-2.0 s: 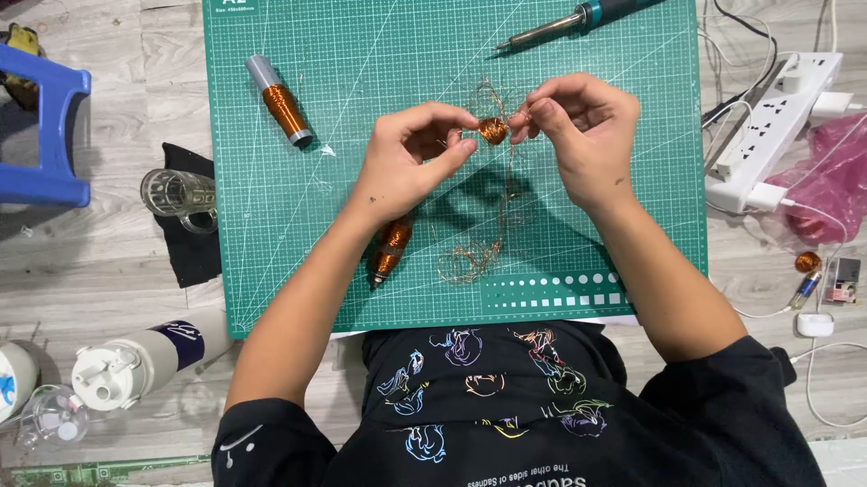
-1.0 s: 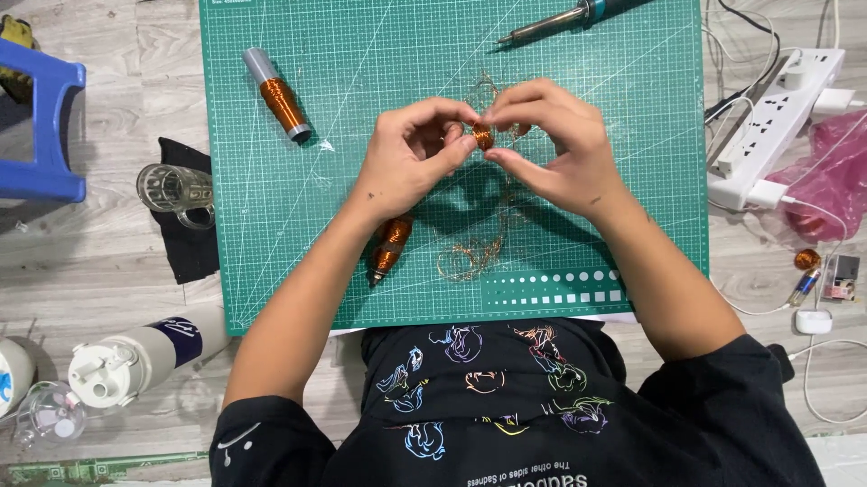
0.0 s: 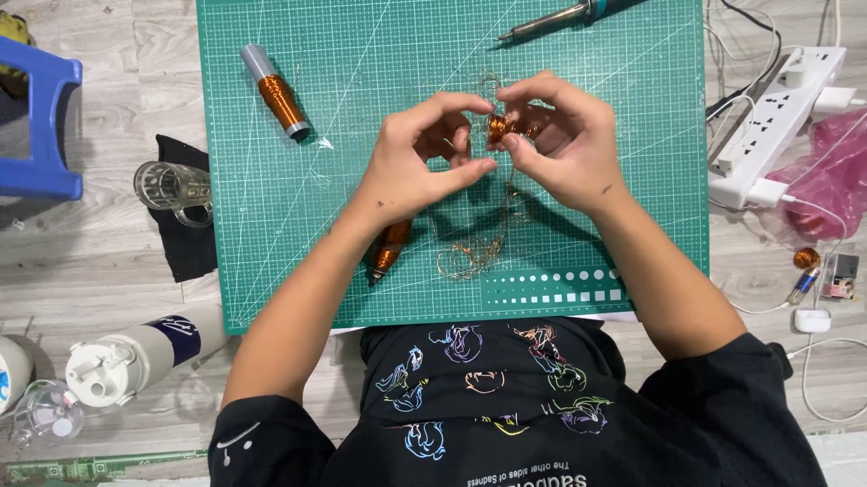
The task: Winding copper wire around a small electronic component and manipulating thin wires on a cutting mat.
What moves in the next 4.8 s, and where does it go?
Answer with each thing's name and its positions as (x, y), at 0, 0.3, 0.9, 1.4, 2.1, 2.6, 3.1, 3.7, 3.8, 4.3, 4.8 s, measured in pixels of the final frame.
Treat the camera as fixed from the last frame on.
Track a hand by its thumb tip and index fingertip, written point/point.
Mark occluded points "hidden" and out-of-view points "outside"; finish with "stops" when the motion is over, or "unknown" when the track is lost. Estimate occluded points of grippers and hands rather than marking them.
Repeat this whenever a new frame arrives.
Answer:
small coil of copper wire: (499, 129) (496, 131) (503, 124) (504, 120) (493, 135) (496, 138) (499, 131) (498, 124) (498, 123) (491, 123) (519, 95)
left hand: (490, 169)/(491, 109) (477, 149)/(479, 115) (456, 117)/(456, 120) (453, 111)/(455, 112) (488, 153)/(489, 115) (482, 157)/(490, 128) (481, 148)/(475, 132) (467, 130)/(465, 122) (466, 130)/(464, 125) (466, 131)/(482, 106) (473, 139)/(476, 82)
right hand: (503, 140)/(501, 96) (503, 138)/(497, 108) (524, 122)/(516, 103) (526, 118)/(522, 104) (493, 158)/(481, 118) (499, 156)/(505, 127) (501, 148)/(510, 115) (510, 137)/(520, 109) (510, 135)/(519, 108) (519, 116)/(511, 99) (561, 85)/(546, 67)

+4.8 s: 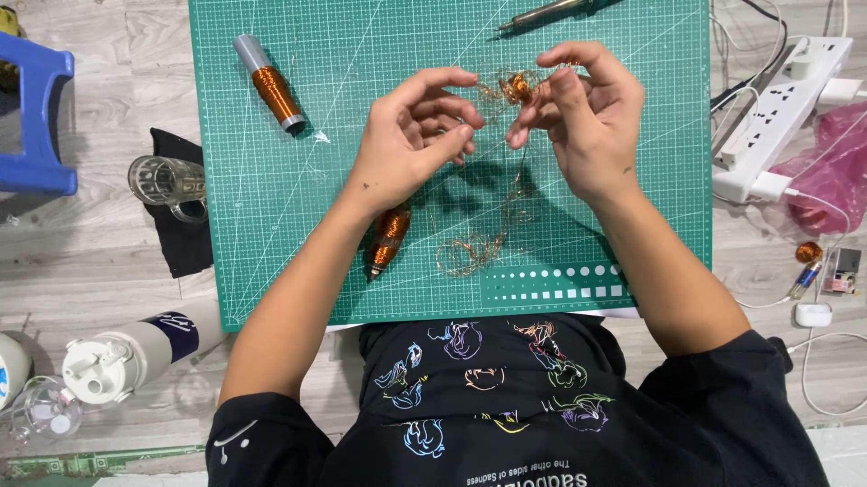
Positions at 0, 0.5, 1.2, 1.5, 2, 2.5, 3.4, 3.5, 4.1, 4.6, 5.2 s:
small coil of copper wire: (516, 88) (516, 90) (536, 70) (516, 83) (538, 80) (559, 84) (502, 136) (501, 139) (477, 139) (474, 149) (473, 149)
long loose tangle of thin wire: (512, 206) (512, 206) (512, 206) (512, 206) (492, 207) (498, 202) (507, 203) stops
left hand: (470, 133)/(472, 75) (465, 128)/(472, 131) (473, 132)/(460, 46) (490, 144)/(495, 115) (480, 135)/(484, 130) (480, 134)/(479, 135) (503, 153)/(515, 121) (500, 153)/(515, 132) (479, 126)/(496, 126) stops
right hand: (559, 77)/(543, 59) (559, 77)/(546, 55) (583, 54)/(559, 42) (559, 65)/(533, 56) (575, 71)/(561, 38) (657, 58)/(615, 20) (505, 152)/(491, 104) (502, 159)/(487, 111) (532, 128)/(518, 110) (489, 137)/(493, 136) (521, 121)/(525, 120)

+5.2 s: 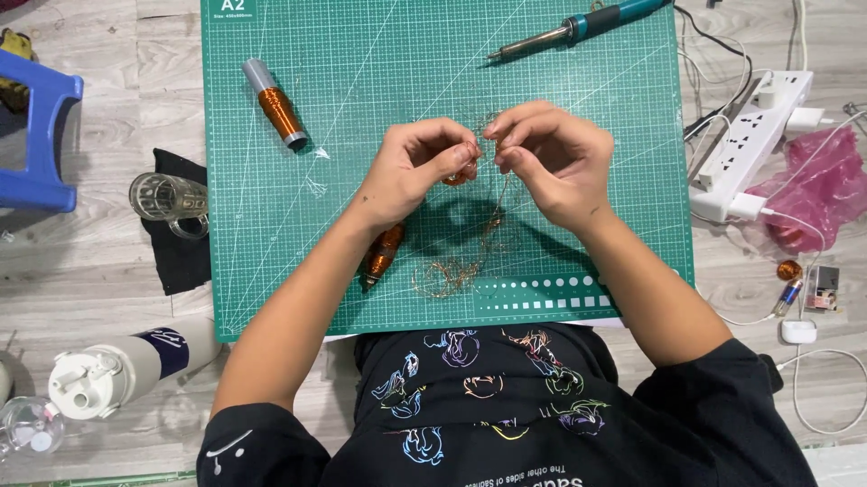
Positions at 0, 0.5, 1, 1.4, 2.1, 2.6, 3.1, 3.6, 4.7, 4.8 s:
small coil of copper wire: (462, 169) (463, 150) (459, 153) (461, 154) (468, 154) (463, 149) (464, 143) stops
left hand: (469, 149)/(482, 151) (473, 168)/(484, 143) (475, 168)/(484, 139) (473, 165)/(482, 139) (480, 176)/(484, 139) (479, 173)/(477, 134) (477, 168)/(475, 129) (474, 161)/(470, 126) stops
right hand: (505, 145)/(508, 144) (513, 135)/(520, 130) (542, 116)/(539, 88) (535, 119)/(517, 119) (492, 160)/(497, 142) (507, 145)/(521, 131) (550, 109)/(563, 99) (598, 73)/(608, 67) (798, 13)/(823, 7) (827, 13)/(846, 6)

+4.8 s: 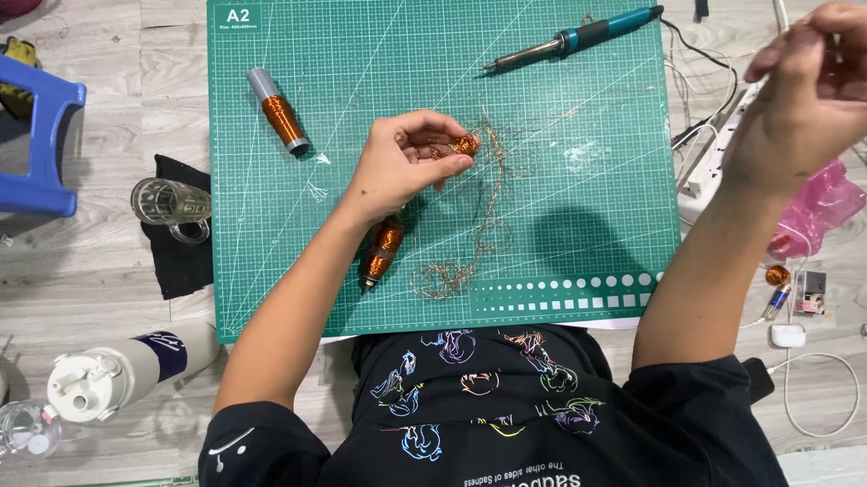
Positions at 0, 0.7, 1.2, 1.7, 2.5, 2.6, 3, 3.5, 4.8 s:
small coil of copper wire: (463, 145) (468, 154) (477, 166) (518, 135) (609, 100) (619, 93) (680, 68) (632, 86) (532, 129)
left hand: (469, 164)/(465, 137) (477, 175)/(470, 143) (474, 183)/(469, 153) (470, 167)/(452, 160) (452, 141)/(457, 131) (447, 137)/(455, 126) (419, 117)/(424, 110) (428, 131)/(436, 122) (495, 140)/(501, 105)
right hand: (804, 31)/(821, 25) (633, 120)/(637, 76) (509, 153)/(499, 155) (546, 137)/(551, 133) (667, 86)/(681, 84) (684, 79)/(699, 76) (775, 53)/(786, 52) (707, 70)/(720, 67) (591, 112)/(600, 110)

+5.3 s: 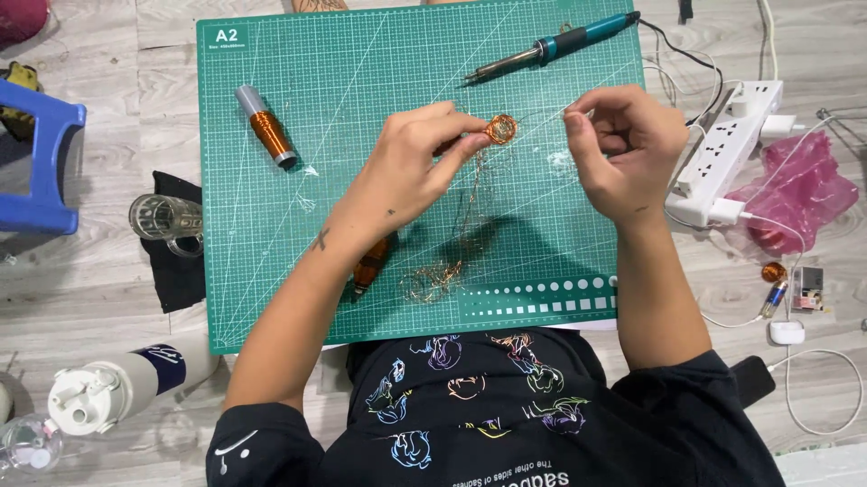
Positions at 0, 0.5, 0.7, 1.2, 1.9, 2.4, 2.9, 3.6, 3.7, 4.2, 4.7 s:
small coil of copper wire: (500, 130) (504, 100) (492, 108) (475, 132) (486, 170) (486, 160) (479, 167) (485, 144) (485, 143) (505, 138) (511, 140)
left hand: (483, 139)/(490, 134) (442, 115)/(449, 129) (435, 118)/(446, 132) (459, 141)/(444, 160) (482, 171)/(456, 187) (462, 159)/(412, 188) (466, 162)/(415, 186) (447, 161)/(397, 181) (441, 157)/(394, 179) (446, 149)/(421, 160) (451, 160)/(446, 148)
right hand: (568, 114)/(575, 109) (634, 83)/(644, 78) (613, 95)/(623, 90) (562, 162)/(564, 136) (499, 161)/(500, 166) (519, 149)/(522, 141) (499, 159)/(491, 158) (524, 148)/(536, 146) (528, 149)/(541, 145) (536, 149)/(552, 145) (536, 146)/(554, 143)

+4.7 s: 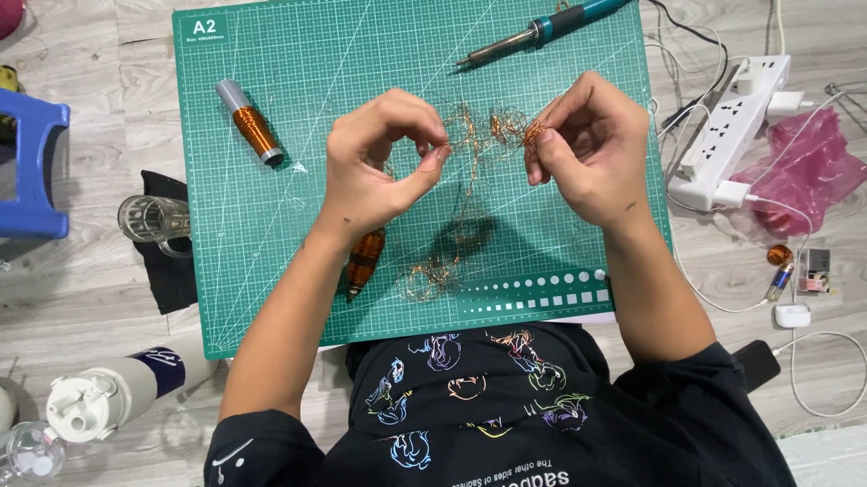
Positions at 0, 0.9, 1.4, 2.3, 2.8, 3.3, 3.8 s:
small coil of copper wire: (509, 130) (513, 118) (470, 139) (465, 133) (459, 131) (441, 121) (392, 92)
left hand: (446, 153)/(439, 141) (420, 131)/(438, 103) (474, 164)/(452, 127) (452, 151)/(416, 151) (446, 147)/(405, 156) (422, 132)/(376, 147) (413, 158)/(344, 101)
right hand: (537, 135)/(556, 131) (538, 124)/(556, 118) (511, 144)/(514, 136) (523, 128)/(538, 122) (521, 135)/(532, 128) (510, 156)/(527, 132) (583, 113)/(588, 102)

